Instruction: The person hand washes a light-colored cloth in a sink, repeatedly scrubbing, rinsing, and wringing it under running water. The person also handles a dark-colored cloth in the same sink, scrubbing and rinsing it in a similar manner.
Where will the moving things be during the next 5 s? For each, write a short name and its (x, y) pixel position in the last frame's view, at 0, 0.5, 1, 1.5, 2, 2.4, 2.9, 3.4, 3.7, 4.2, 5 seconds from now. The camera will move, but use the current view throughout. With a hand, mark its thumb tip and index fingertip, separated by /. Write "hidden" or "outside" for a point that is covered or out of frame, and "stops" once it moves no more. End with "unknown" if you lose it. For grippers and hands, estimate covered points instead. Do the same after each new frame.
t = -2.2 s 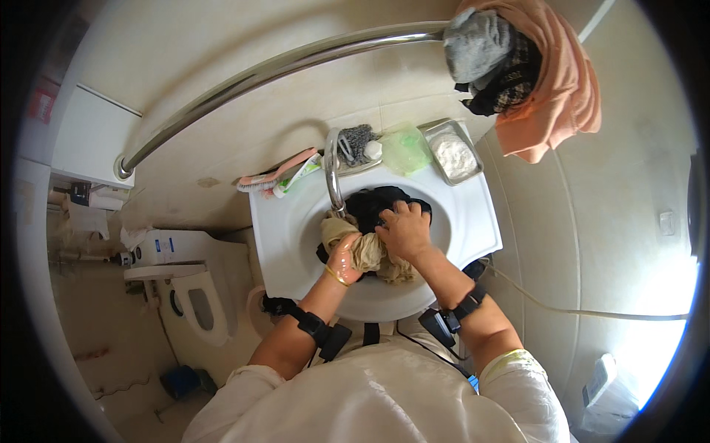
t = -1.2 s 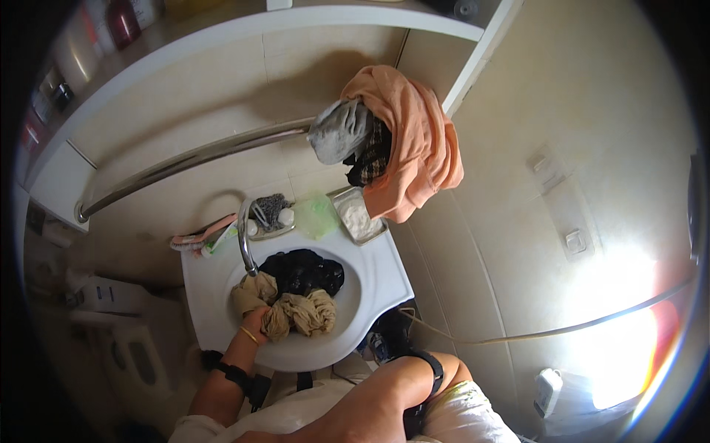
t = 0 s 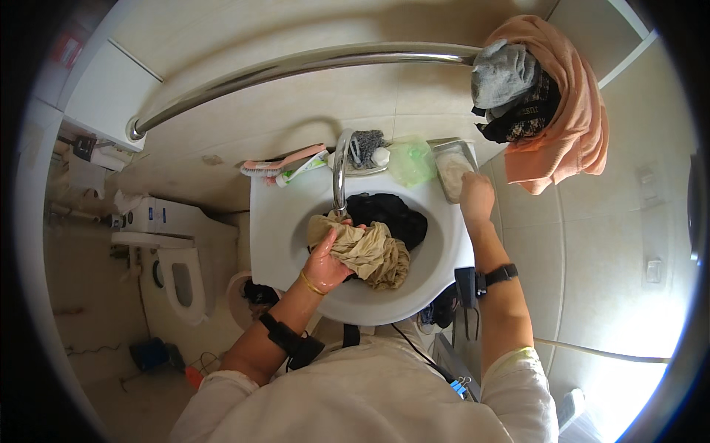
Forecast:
beige cloth: (364, 249) (353, 248) (358, 243) (354, 244) (362, 249) (352, 243) (349, 243) (357, 250) (350, 240) stops
left hand: (333, 229)/(350, 223) (337, 227)/(351, 223) (327, 223)/(347, 223) (343, 230)/(356, 232) (353, 231)/(363, 234) (343, 225)/(362, 231) (341, 228)/(354, 229) (349, 229)/(364, 233) (340, 226)/(360, 231) (340, 226)/(351, 227) (336, 225)/(354, 231)
right hand: (463, 183)/(464, 181) (365, 256)/(368, 261) (388, 250)/(386, 230) (360, 240)/(369, 229) (383, 241)/(400, 234) (372, 236)/(373, 232) (353, 245)/(359, 233) (383, 238)/(399, 232) (365, 239)/(367, 233) (354, 240)/(357, 230) (361, 243)/(367, 236)

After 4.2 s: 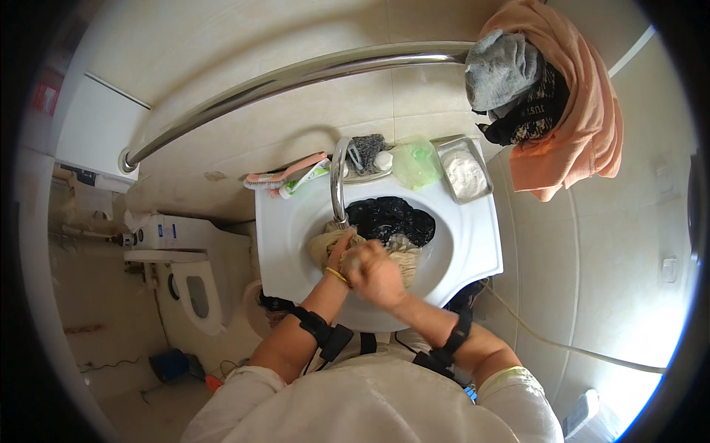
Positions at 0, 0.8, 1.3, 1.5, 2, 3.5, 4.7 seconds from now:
beige cloth: (357, 249) (359, 247) (367, 263) (363, 254) (374, 269) (361, 253) (281, 292)
left hand: (347, 234)/(358, 234) (344, 233)/(363, 237) (359, 254)/(366, 234) (350, 248)/(367, 232) (333, 242)/(359, 234) (344, 231)/(359, 227) (156, 237)/(173, 207)
right hand: (361, 248)/(365, 237) (369, 250)/(376, 243) (387, 265)/(382, 243) (374, 281)/(369, 255) (415, 311)/(394, 298) (361, 236)/(369, 234) (438, 391)/(418, 274)

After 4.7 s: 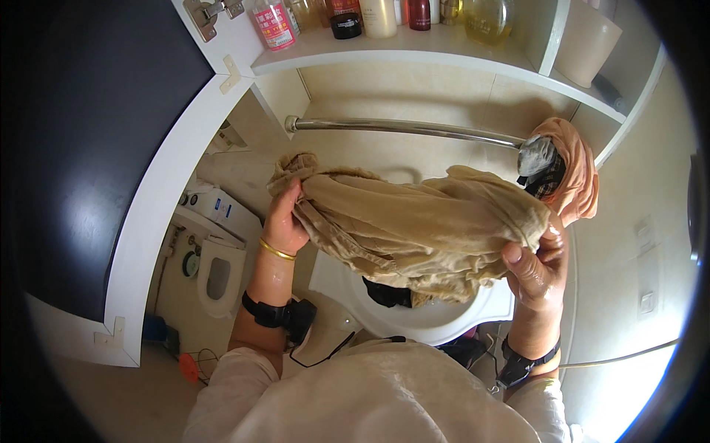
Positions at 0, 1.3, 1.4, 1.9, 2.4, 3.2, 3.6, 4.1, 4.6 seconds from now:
beige cloth: (416, 229) (435, 261) (445, 254) (460, 246) (399, 271) (398, 269) (412, 266) (391, 266) (395, 261)
left hand: (295, 185)/(317, 172) (394, 239)/(418, 257) (383, 249)/(411, 287) (324, 231)/(378, 225) (380, 257)/(390, 256) (392, 282)/(408, 305) (401, 253)/(419, 252) (412, 268)/(422, 267) (404, 259)/(415, 256)
right hand: (506, 256)/(498, 210) (447, 255)/(450, 231) (460, 242)/(462, 218) (504, 249)/(483, 207) (453, 296)/(453, 275) (447, 279)/(446, 267) (460, 279)/(455, 270) (431, 262)/(434, 268) (433, 257)/(437, 260)

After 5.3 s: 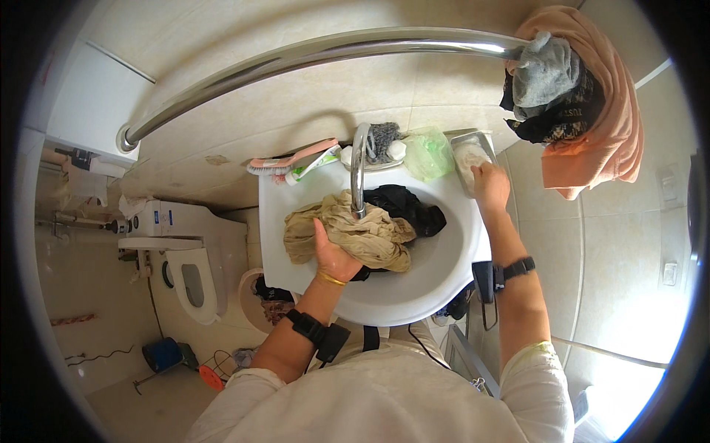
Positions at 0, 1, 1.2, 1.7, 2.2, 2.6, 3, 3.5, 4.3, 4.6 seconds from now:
left hand: (318, 217)/(356, 203) (332, 222)/(351, 213) (350, 222)/(364, 216) (353, 227)/(367, 219) (371, 233)/(380, 230) (362, 225)/(381, 223) (361, 222)/(375, 219) (369, 231)/(379, 229) (367, 222)/(379, 222) (376, 227)/(388, 229)
right hand: (472, 172)/(476, 175) (405, 243)/(409, 225) (387, 260)/(395, 238) (380, 253)/(390, 222) (406, 245)/(421, 234) (396, 231)/(400, 225) (396, 219)/(405, 211) (407, 235)/(417, 228) (388, 219)/(394, 216) (386, 232)/(392, 231)

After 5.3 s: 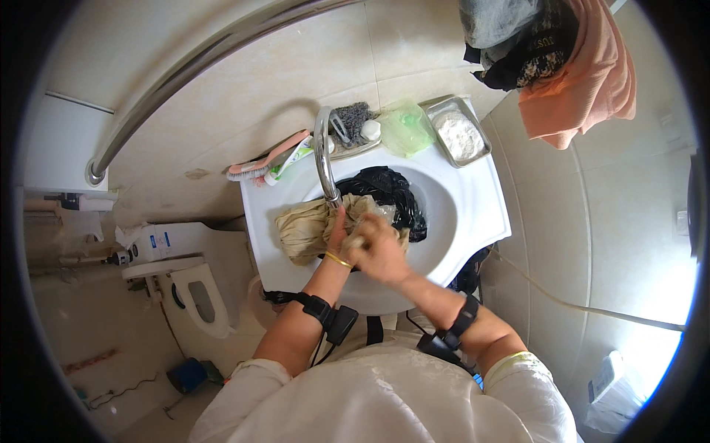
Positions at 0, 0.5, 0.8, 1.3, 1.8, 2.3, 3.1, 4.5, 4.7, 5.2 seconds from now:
beige cloth: (332, 228) (343, 230) (343, 227) (360, 229) (357, 228) (348, 223) (363, 224) (360, 223) (353, 237) (360, 232)
left hand: (344, 206)/(368, 207) (347, 216)/(363, 204) (348, 218)/(368, 204) (287, 211)/(325, 190) (364, 217)/(381, 217) (354, 204)/(375, 206) (369, 213)/(383, 211) (337, 203)/(363, 199) (315, 211)/(347, 205) (329, 238)/(343, 214)
right hand: (362, 235)/(365, 221) (402, 253)/(390, 219) (375, 245)/(370, 228) (417, 256)/(409, 241) (398, 234)/(413, 212) (383, 223)/(382, 204) (396, 196)/(407, 202) (390, 218)/(397, 204) (394, 263)/(391, 248) (390, 222)/(395, 194)

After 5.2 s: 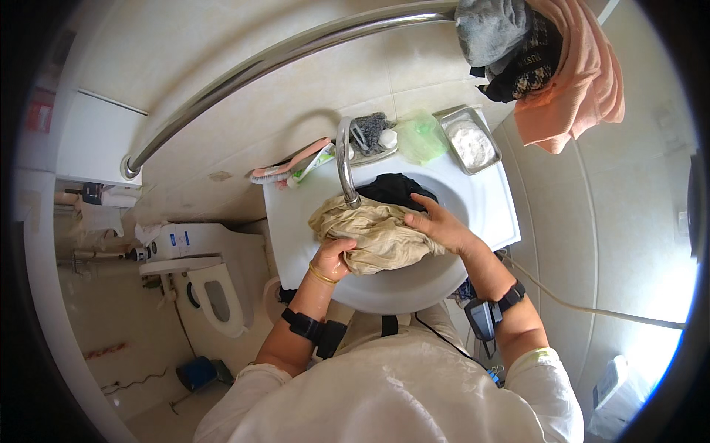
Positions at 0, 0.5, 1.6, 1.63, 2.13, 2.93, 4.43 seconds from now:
left hand: (347, 239)/(361, 217) (366, 224)/(372, 217) (368, 212)/(380, 207) (366, 210)/(378, 206) (351, 207)/(367, 199) (356, 208)/(376, 198) (369, 208)/(375, 216)
right hand: (404, 225)/(409, 199) (422, 229)/(413, 223) (388, 216)/(397, 202) (382, 225)/(389, 208) (412, 195)/(429, 170) (392, 202)/(411, 185) (364, 237)/(372, 234)

